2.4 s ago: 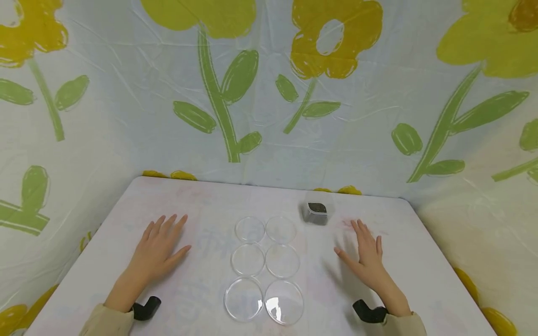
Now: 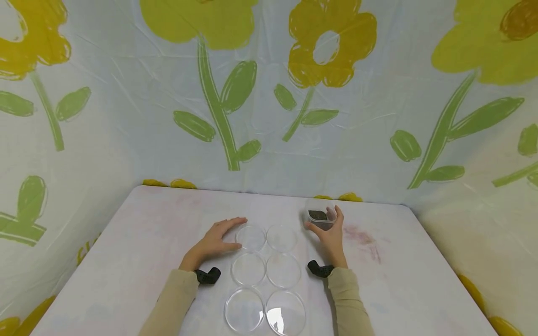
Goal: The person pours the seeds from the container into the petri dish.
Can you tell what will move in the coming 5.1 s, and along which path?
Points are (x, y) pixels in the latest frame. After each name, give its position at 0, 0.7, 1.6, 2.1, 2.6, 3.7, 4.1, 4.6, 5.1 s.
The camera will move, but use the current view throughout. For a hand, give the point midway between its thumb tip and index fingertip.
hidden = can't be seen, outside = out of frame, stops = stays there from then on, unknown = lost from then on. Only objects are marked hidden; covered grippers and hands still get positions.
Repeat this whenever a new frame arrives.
clear square seed container: (319, 215) (324, 214) (312, 202) (300, 202) (286, 210) (274, 212) (272, 214) (270, 215) (268, 216)
right hand: (331, 214) (335, 212) (323, 201) (308, 200) (293, 209) (281, 210) (279, 210) stops

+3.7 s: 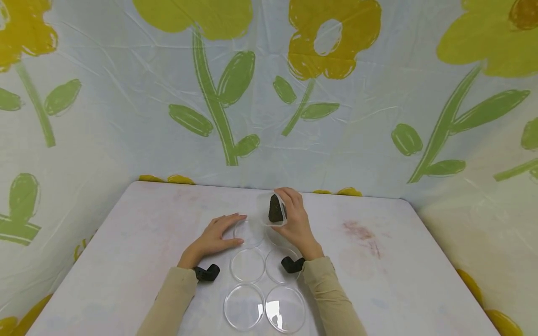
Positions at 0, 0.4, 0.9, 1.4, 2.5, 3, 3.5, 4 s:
clear square seed container: (273, 209) (271, 211) (269, 212) (267, 213) (264, 215) stops

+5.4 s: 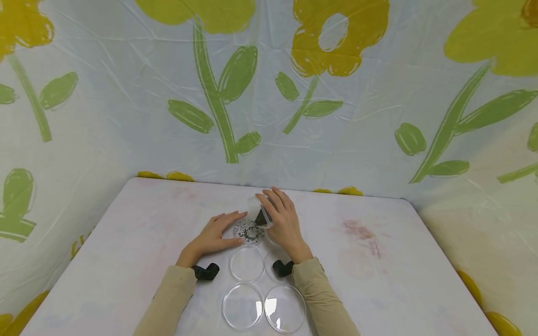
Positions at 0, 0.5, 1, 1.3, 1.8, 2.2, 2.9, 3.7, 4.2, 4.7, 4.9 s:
clear square seed container: (262, 214) (263, 213) (263, 213) (263, 213) (265, 210) (276, 203) (316, 204) (322, 211) stops
right hand: (273, 205) (273, 205) (273, 204) (274, 205) (275, 204) (285, 201) (324, 200) (335, 210) (341, 215) (339, 236) (327, 242)

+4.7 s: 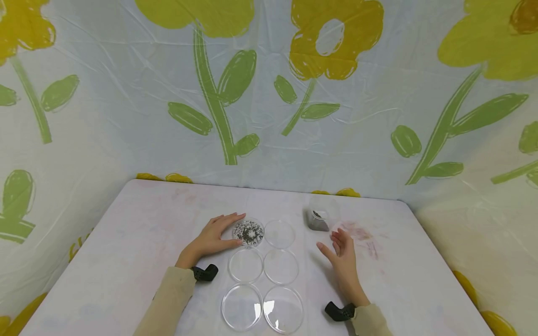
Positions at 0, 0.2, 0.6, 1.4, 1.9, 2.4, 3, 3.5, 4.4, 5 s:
clear round petri dish lid: (280, 233) (280, 233) (280, 233) (279, 233) (280, 233) (279, 230) (273, 226) (264, 222) (246, 226) (243, 229)
right hand: (336, 237) (324, 242) (304, 235) (292, 232) (292, 229) (290, 226) (283, 222) (273, 219) (250, 224) (243, 231)

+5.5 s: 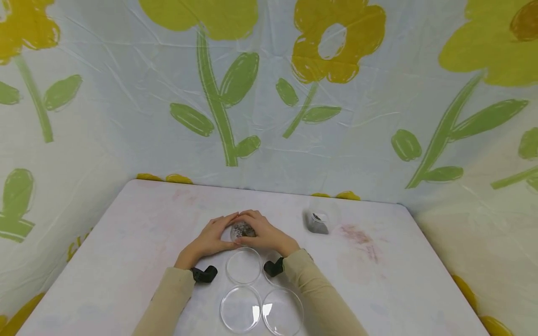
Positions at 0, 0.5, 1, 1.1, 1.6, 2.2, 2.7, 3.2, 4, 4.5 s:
left hand: (248, 229) (240, 236) (236, 256) (238, 261) (244, 268) (247, 265) stops
right hand: (244, 232) (259, 218) (299, 202) (309, 199) (344, 203) (340, 216) (337, 216) (334, 217) (335, 214) (335, 211)

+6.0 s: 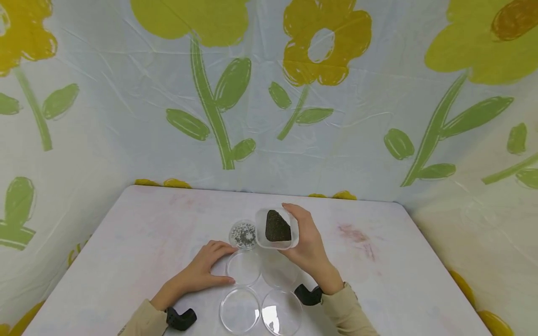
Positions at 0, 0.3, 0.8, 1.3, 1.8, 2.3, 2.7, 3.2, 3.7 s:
clear square seed container: (277, 229) (269, 233) (263, 239) (260, 244) stops
right hand: (288, 224) (281, 230) (278, 234) (271, 237) (271, 238) (272, 238) (272, 237) (272, 237) (277, 236)

